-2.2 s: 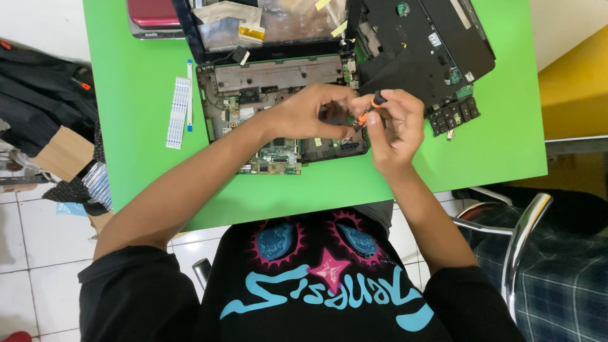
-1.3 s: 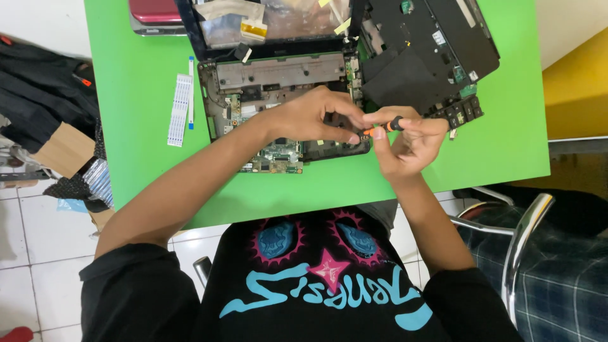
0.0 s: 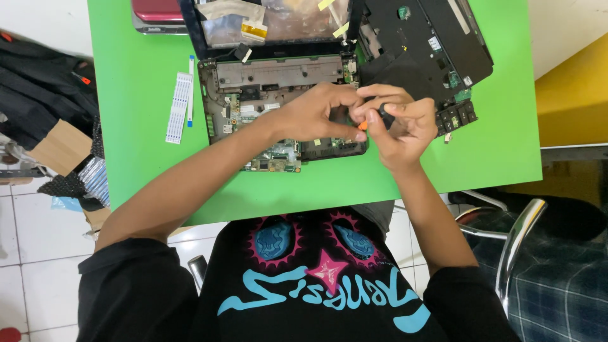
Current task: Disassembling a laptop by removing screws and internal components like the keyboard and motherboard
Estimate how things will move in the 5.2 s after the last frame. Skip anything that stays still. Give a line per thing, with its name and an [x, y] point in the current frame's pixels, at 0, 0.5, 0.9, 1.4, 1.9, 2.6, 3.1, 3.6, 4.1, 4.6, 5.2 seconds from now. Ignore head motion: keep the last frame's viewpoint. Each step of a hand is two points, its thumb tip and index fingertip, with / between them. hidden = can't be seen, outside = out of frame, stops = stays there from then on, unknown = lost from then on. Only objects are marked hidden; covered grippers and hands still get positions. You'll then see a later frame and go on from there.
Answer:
orange and black screwdriver: [373, 119] [362, 114] [363, 114] [390, 106] [402, 99] [406, 94] [404, 95] [399, 96] [401, 103] stops
narrow L-shaped green circuit board: [350, 78] [350, 78] [350, 78] [350, 78] [350, 78] [350, 78] [350, 78] [350, 78] [350, 78] [355, 111] [355, 118]
left hand: [364, 139]/[357, 124] [360, 139]/[359, 123] [361, 144]/[358, 125] [367, 115]/[372, 104] [360, 129]/[363, 126] [365, 111]/[382, 108] [368, 114]/[383, 110] [355, 103]/[370, 94] [335, 127]/[328, 127] [337, 144]/[335, 130] [342, 148]/[339, 135]
right hand: [364, 112]/[386, 111] [354, 108]/[374, 101] [363, 111]/[369, 98] [402, 97]/[421, 81] [432, 85]/[453, 71] [428, 84]/[448, 70] [425, 85]/[447, 72] [424, 88]/[446, 75] [426, 89]/[448, 80] [423, 86]/[445, 76] [429, 87]/[449, 77]

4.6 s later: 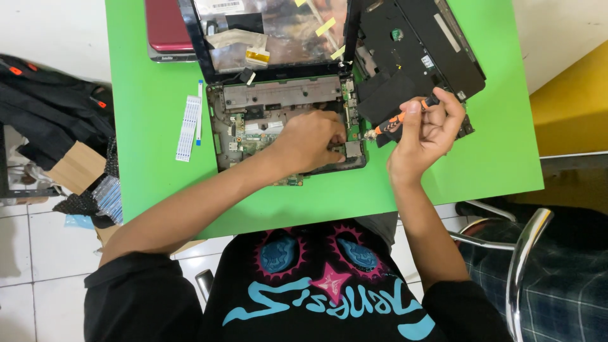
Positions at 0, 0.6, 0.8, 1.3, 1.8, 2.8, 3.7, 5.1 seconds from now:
orange and black screwdriver: [399, 119] [398, 119] [400, 119] [400, 122] [386, 131] [382, 145] [408, 131] [364, 155]
narrow L-shaped green circuit board: [352, 128] [352, 135] [353, 134] [328, 113] [308, 117] [317, 67] [388, 69] [444, 100]
green motherboard: [258, 147] [258, 147] [258, 147] [258, 147] [258, 147] [258, 147] [258, 147] [301, 126]
left hand: [338, 159]/[336, 146] [342, 163]/[340, 151] [345, 190]/[342, 147] [316, 141]/[321, 125] [299, 149]/[306, 116] [291, 34]/[291, 47] [295, 74]/[294, 62] [297, 117]/[287, 101]
right hand: [417, 103]/[437, 94] [422, 104]/[441, 94] [425, 105]/[443, 93] [424, 103]/[442, 92] [400, 104]/[409, 91] [392, 106]/[394, 95] [406, 102]/[394, 87] [348, 132]/[335, 116]

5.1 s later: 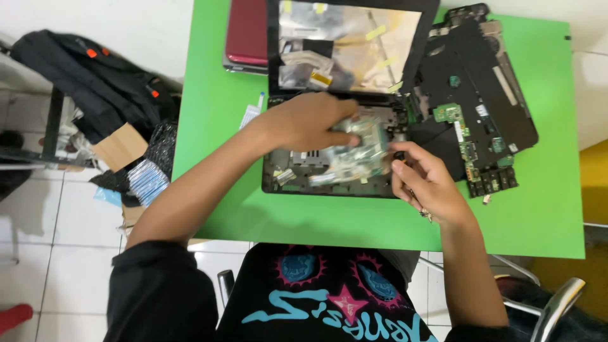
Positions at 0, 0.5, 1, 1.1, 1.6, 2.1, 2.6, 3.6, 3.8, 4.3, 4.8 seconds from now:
orange and black screwdriver: [410, 190] [406, 192] [454, 175] [447, 188] [410, 132] [436, 127] [449, 127] [430, 115] [418, 124] [412, 134] [409, 139]
green motherboard: [357, 152] [375, 156] [475, 113] stops
left hand: [356, 143]/[348, 125] [369, 134]/[380, 113] [366, 192]/[366, 182] [365, 192]/[365, 185] [359, 185]/[363, 176] [320, 112]/[320, 110] [353, 190]/[362, 184] [353, 180]/[358, 166] [355, 176]/[357, 165] stops
right hand: [399, 165]/[388, 147] [387, 169]/[383, 162] [469, 146]/[451, 130] [452, 163]/[441, 146] [405, 104]/[383, 99] [440, 98]/[416, 92] [442, 100]/[427, 95] [416, 115]/[413, 97] [406, 125]/[402, 115] [402, 135]/[395, 124] [400, 144]/[394, 128]

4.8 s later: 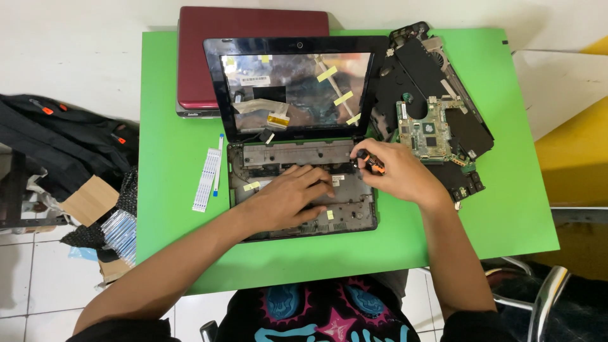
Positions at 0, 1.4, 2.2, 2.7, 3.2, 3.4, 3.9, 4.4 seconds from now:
orange and black screwdriver: [372, 165] [376, 157] [379, 157] [381, 154] [355, 191] [351, 194] [342, 200] [365, 256]
red ASUS laptop: [297, 152] [297, 152] [297, 152] [297, 152] [298, 147] [300, 150] [303, 175] [306, 180]
left hand: [327, 208]/[325, 197] [325, 209]/[326, 196] [323, 211]/[322, 199] [278, 152]/[279, 147] [259, 77]/[254, 44] [283, 69]/[276, 29] [287, 154]/[294, 148] [304, 236]/[304, 217]
right hand: [365, 170]/[356, 157] [364, 169]/[359, 141] [362, 168]/[358, 146] [362, 168]/[358, 131] [352, 245]/[327, 191] [343, 240]/[321, 194] [344, 233]/[319, 193] [353, 278]/[331, 247]

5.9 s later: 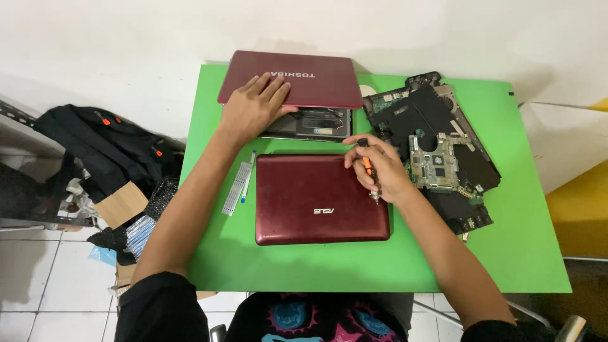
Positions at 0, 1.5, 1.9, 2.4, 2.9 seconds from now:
orange and black screwdriver: [368, 166] [364, 117] [393, 146] [403, 208] [408, 215]
red Toshiba laptop: [292, 93] [290, 80] [304, 92] [314, 144] [315, 140]
silver keyboard and palmrest panel: [309, 123] [285, 106] [298, 126] [312, 192] [314, 195]
thin black cable: [321, 113] [305, 104] [323, 124] [341, 193] [343, 194]
left hand: [296, 107]/[291, 85] [299, 28]/[267, 34] [322, 24]/[281, 28] [334, 50]/[294, 56] [312, 36]/[294, 43]
right hand: [357, 148]/[345, 142] [331, 122]/[368, 100] [361, 149]/[377, 145] [376, 215]/[385, 196] [384, 215]/[390, 192]

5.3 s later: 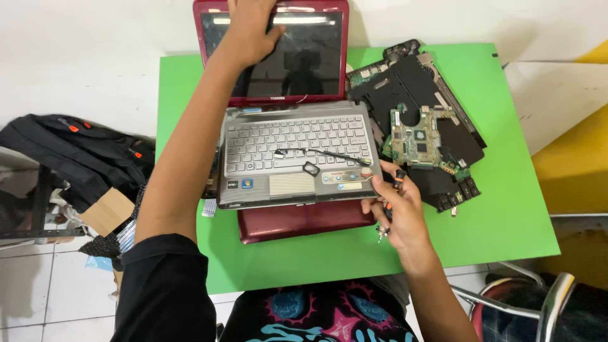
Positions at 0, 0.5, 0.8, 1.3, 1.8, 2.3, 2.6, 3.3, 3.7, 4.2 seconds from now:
orange and black screwdriver: [391, 199] [389, 202] [390, 202] [394, 200] [446, 197] [481, 210] [469, 222] [468, 229] [439, 247] [396, 225]
red Toshiba laptop: [283, 103] [272, 105] [272, 105] [272, 105] [272, 105] [272, 105] [272, 105] [261, 110] stops
silver keyboard and palmrest panel: [296, 154] [300, 151] [302, 152] [305, 144] [400, 93] [494, 95] [421, 111] [364, 173] [324, 247] [302, 193]
thin black cable: [323, 153] [323, 153] [325, 164] [305, 150] [267, 100] [391, 120] [393, 122] [399, 128] stops
left hand: [284, 28]/outside [316, 184]/[316, 149] [314, 171]/[310, 158] [292, 148]/[294, 141] [255, 119]/[246, 104] [381, 114]/[385, 120] [329, 100]/[340, 92] [254, 194]/[265, 149] [249, 173]/[260, 139] [254, 163]/[260, 146]
right hand: [375, 179]/[372, 164] [379, 176]/[378, 163] [380, 176]/[377, 162] [386, 172]/[384, 159] [455, 166]/[459, 158] [506, 180]/[513, 175] [478, 195]/[485, 188] [460, 212]/[454, 198] [425, 251]/[417, 227] [379, 211]/[379, 194]

